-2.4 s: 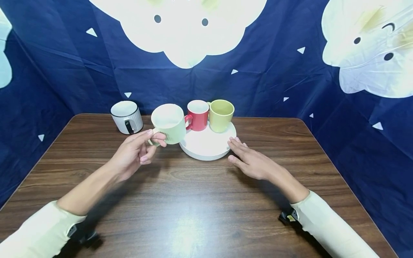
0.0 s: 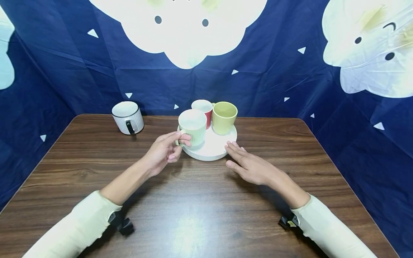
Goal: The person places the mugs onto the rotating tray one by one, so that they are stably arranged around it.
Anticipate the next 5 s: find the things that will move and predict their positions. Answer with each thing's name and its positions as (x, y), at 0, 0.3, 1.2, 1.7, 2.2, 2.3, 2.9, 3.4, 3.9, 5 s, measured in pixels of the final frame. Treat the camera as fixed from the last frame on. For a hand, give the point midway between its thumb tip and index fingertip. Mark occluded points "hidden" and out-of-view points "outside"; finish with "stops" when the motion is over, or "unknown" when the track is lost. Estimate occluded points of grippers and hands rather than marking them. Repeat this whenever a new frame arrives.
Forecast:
left hand: (180, 136) (181, 137) (183, 134) (185, 139) (184, 139) (185, 139) (189, 139) (185, 137) (168, 134) (132, 126)

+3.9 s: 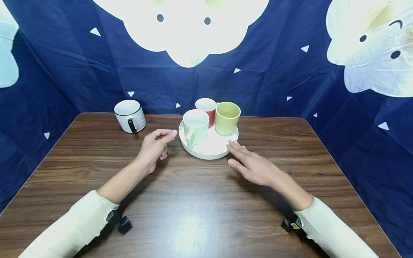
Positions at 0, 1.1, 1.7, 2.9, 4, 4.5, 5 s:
left hand: (170, 132) (134, 124) (125, 124) (122, 124) (128, 121) stops
right hand: (222, 153) (229, 149) (227, 149) (230, 148) (228, 151) (228, 151) unknown

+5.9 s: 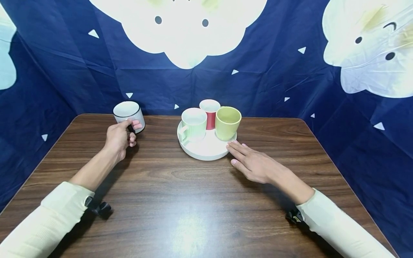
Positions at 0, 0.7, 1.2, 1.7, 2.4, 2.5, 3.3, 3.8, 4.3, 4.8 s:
white mug with black rim and handle: (129, 117) (133, 117) (130, 116) (129, 118) (134, 121) (136, 123) (148, 130) (153, 134) (160, 135) (169, 135)
left hand: (128, 120) (127, 123) (123, 124) (120, 127) (123, 132) (124, 133) (129, 142) (130, 145) (137, 146) (146, 145)

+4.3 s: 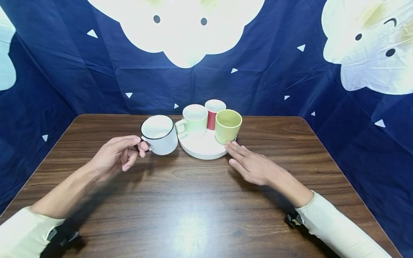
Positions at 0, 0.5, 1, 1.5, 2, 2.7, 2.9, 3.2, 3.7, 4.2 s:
white mug with black rim and handle: (159, 135) (169, 134) (180, 132) (186, 132) (194, 135) (200, 135) (203, 135) (204, 136) (205, 137) hidden
left hand: (137, 145) (146, 145) (157, 141) (165, 141) (174, 143) (181, 142) (182, 142) (184, 143) (186, 143) unknown

